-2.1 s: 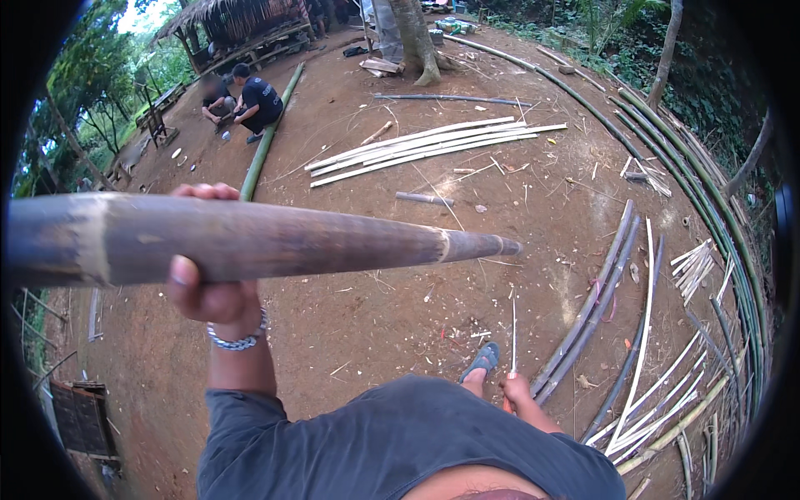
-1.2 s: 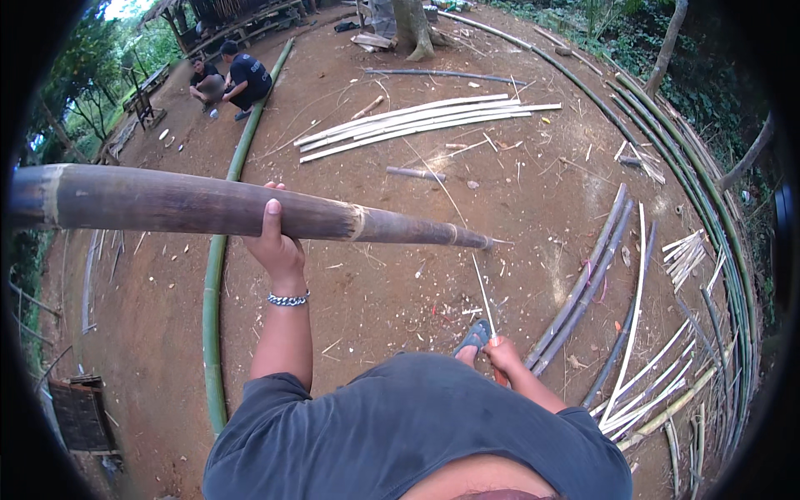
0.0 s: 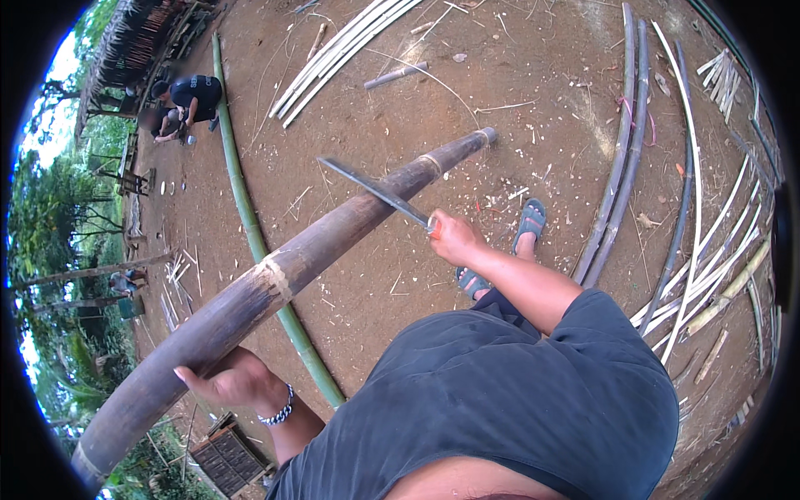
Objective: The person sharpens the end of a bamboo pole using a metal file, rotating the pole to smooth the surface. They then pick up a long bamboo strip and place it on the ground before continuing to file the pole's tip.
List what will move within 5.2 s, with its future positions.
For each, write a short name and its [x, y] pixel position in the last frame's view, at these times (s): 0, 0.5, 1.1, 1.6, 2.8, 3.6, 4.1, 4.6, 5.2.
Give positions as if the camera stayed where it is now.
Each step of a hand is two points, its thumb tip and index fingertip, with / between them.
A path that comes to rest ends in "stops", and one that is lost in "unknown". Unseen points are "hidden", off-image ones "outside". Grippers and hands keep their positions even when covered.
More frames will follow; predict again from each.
thick dark brown bamboo pole: [278, 275] [300, 237] [294, 223] [298, 227] [313, 237] [325, 243] [332, 219] [326, 201] [318, 195]
machete with orange handle: [381, 195] [407, 172] [332, 199] [425, 152] [400, 186] [427, 171] [427, 157] [424, 153] [435, 132]
left hand: [172, 371]/[175, 335] [148, 369]/[143, 310] [133, 326]/[133, 290] [145, 332]/[144, 302] [164, 360]/[154, 324] [174, 388]/[149, 341] [158, 390]/[121, 321] [117, 345]/[111, 275] [106, 308]/[114, 262]
right hand: [437, 240]/[440, 224] [448, 218]/[451, 204] [415, 207]/[415, 203] [458, 187]/[458, 182] [460, 192]/[460, 188] [486, 191]/[482, 184] [478, 179]/[476, 171] [480, 175]/[475, 166] [475, 170]/[473, 159]

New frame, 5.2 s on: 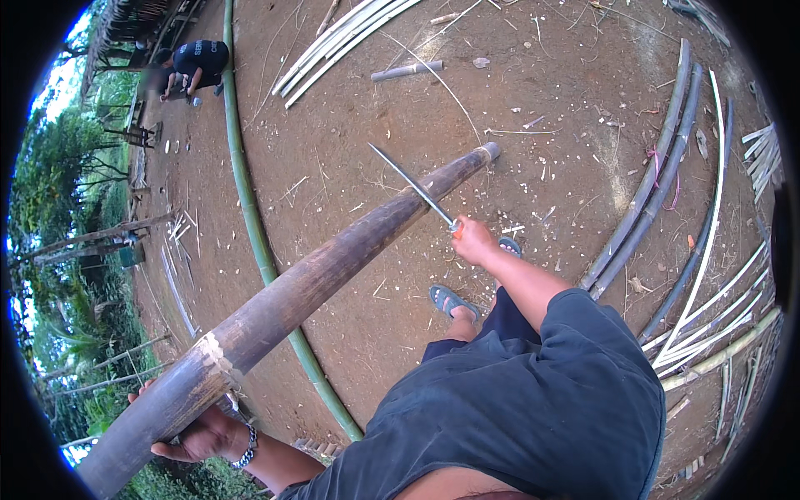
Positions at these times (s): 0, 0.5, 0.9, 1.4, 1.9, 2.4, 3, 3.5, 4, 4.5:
thick dark brown bamboo pole: [275, 310] [271, 305] [276, 307] [282, 316] [285, 321] [286, 317] [291, 313] [292, 314] [298, 321] [290, 317]
machete with orange handle: [418, 189] [436, 176] [409, 201] [417, 201] [429, 200] [439, 198] [456, 187] [458, 188] [448, 204] [457, 201]
left hand: [157, 451]/[137, 395] [140, 424]/[134, 385] [152, 443]/[133, 388] [167, 453]/[139, 401] [170, 466]/[142, 401] [162, 465]/[135, 397] [154, 453]/[136, 390] [149, 438]/[140, 389] [181, 458]/[150, 404] [185, 447]/[164, 381]
right hand: [453, 241]/[454, 225] [462, 232]/[464, 221] [462, 238]/[464, 223] [469, 243]/[471, 227] [478, 246]/[477, 227] [483, 247]/[483, 231] [486, 251]/[488, 233] [480, 247]/[485, 233] [481, 260]/[485, 242] [470, 264]/[475, 252]

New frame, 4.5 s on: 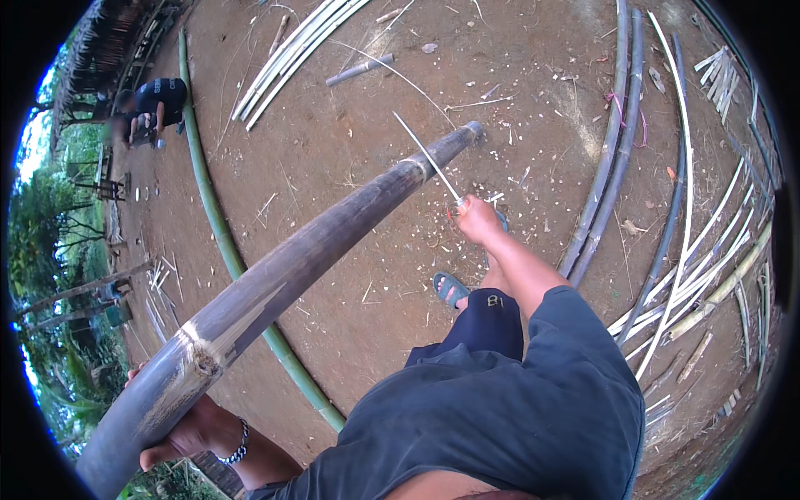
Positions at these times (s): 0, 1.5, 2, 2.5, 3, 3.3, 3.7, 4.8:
thick dark brown bamboo pole: [262, 294] [265, 298] [266, 296] [270, 296] [271, 293] [271, 289] [271, 290] [289, 277]
machete with orange handle: [430, 160] [422, 174] [427, 175] [433, 174] [434, 169] [419, 178] [390, 197] [456, 193]
left hand: [146, 465]/[122, 385] [163, 454]/[125, 388] [152, 440]/[125, 372] [162, 445]/[127, 383] [171, 447]/[121, 388] [172, 445]/[118, 382] [175, 452]/[119, 390] [180, 351]/[183, 318]
right hand: [457, 222]/[460, 210] [447, 237]/[452, 221] [451, 233]/[455, 220] [455, 236]/[460, 223] [455, 232]/[460, 219] [454, 235]/[458, 220] [448, 239]/[451, 227] [484, 246]/[491, 233]

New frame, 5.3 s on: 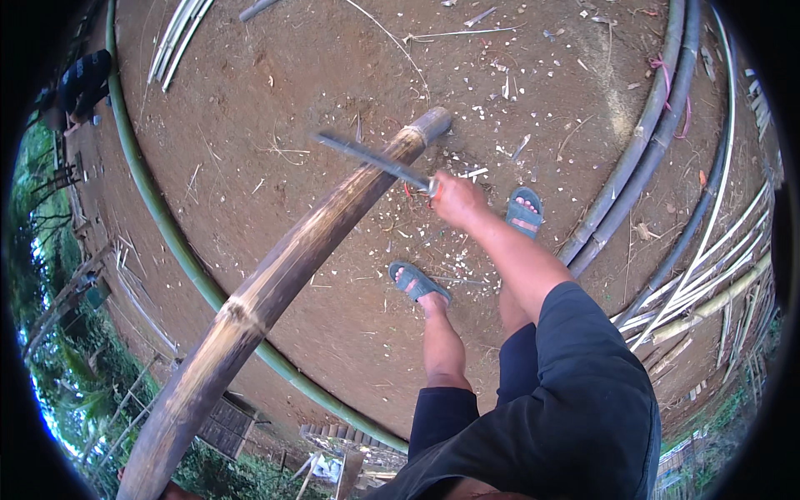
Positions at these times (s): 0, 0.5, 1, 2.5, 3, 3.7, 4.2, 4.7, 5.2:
thick dark brown bamboo pole: [256, 300] [275, 307] hidden [254, 305] [266, 289] [274, 296] [276, 294] [278, 290] [261, 298]
machete with orange handle: [378, 161] [399, 153] [423, 139] [423, 159] [435, 144] [420, 157] [431, 146] [441, 156] [463, 158]
right hand: [441, 196]/[443, 183] [465, 176]/[462, 163] [479, 178]/[477, 160] [463, 215]/[467, 203] [462, 202]/[464, 190] [463, 207]/[464, 193] [470, 198]/[472, 186] [478, 208]/[480, 198] [481, 209]/[482, 202]

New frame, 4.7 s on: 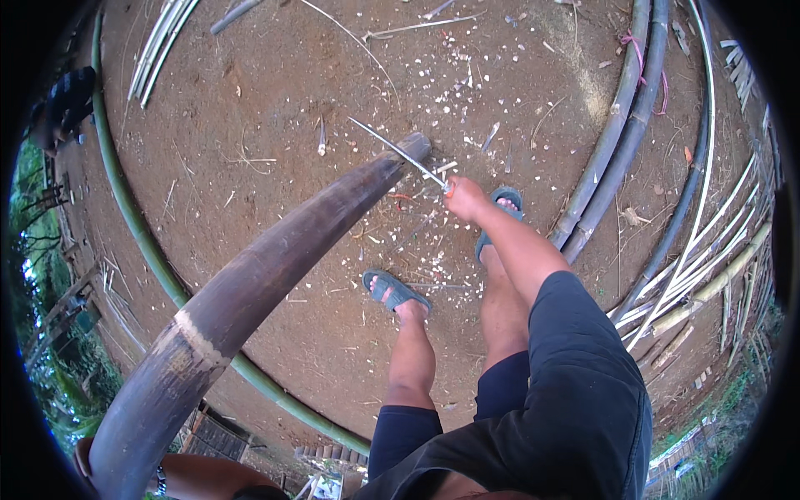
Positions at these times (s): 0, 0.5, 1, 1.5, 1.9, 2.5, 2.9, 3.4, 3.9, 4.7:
thick dark brown bamboo pole: [231, 300] [213, 308] [215, 321] [235, 321] [229, 311] [234, 298] [227, 298] [235, 293] [227, 319] hidden
machete with orange handle: [401, 154] [425, 155] [343, 187] [332, 214] [316, 234] [402, 162] [357, 175] [428, 161] [341, 188] [390, 173]
right hand: [444, 205]/[446, 195] [448, 207]/[449, 200] [405, 245]/[406, 232] [409, 244]/[411, 233] [404, 245]/[406, 236] [428, 217]/[433, 209] [403, 221]/[407, 210] [439, 217]/[445, 213] [398, 237]/[400, 223] [426, 224]/[429, 209]

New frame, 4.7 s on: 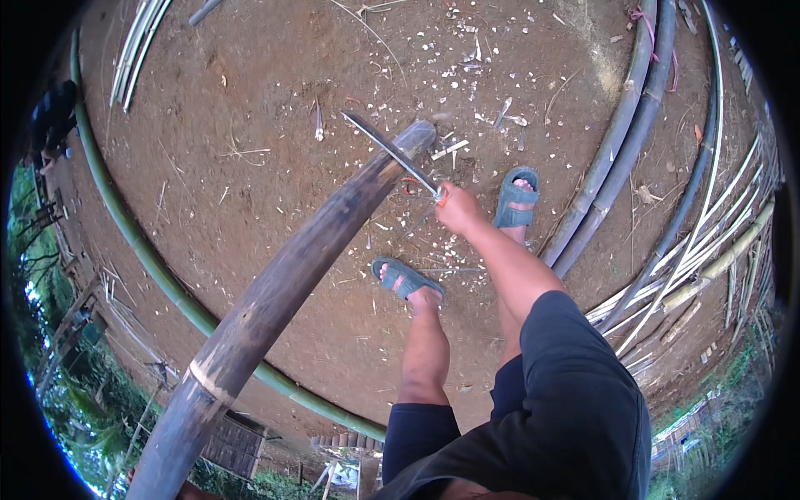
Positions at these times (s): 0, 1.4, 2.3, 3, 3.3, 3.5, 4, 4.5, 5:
thick dark brown bamboo pole: hidden [267, 325] [271, 326] [271, 339] [273, 335] [270, 337] [273, 333] [270, 337] [266, 342]
machete with orange handle: [395, 155] [407, 148] [402, 160] [385, 174] [415, 152] [391, 169] [402, 173] [398, 171] [361, 195]
right hand: [438, 208]/[440, 192] [448, 202]/[452, 189] [450, 210]/[451, 194] [440, 217]/[440, 201] [456, 203]/[458, 189] [448, 213]/[450, 201] [454, 213]/[453, 197] [446, 221]/[445, 201] [421, 237]/[423, 222]

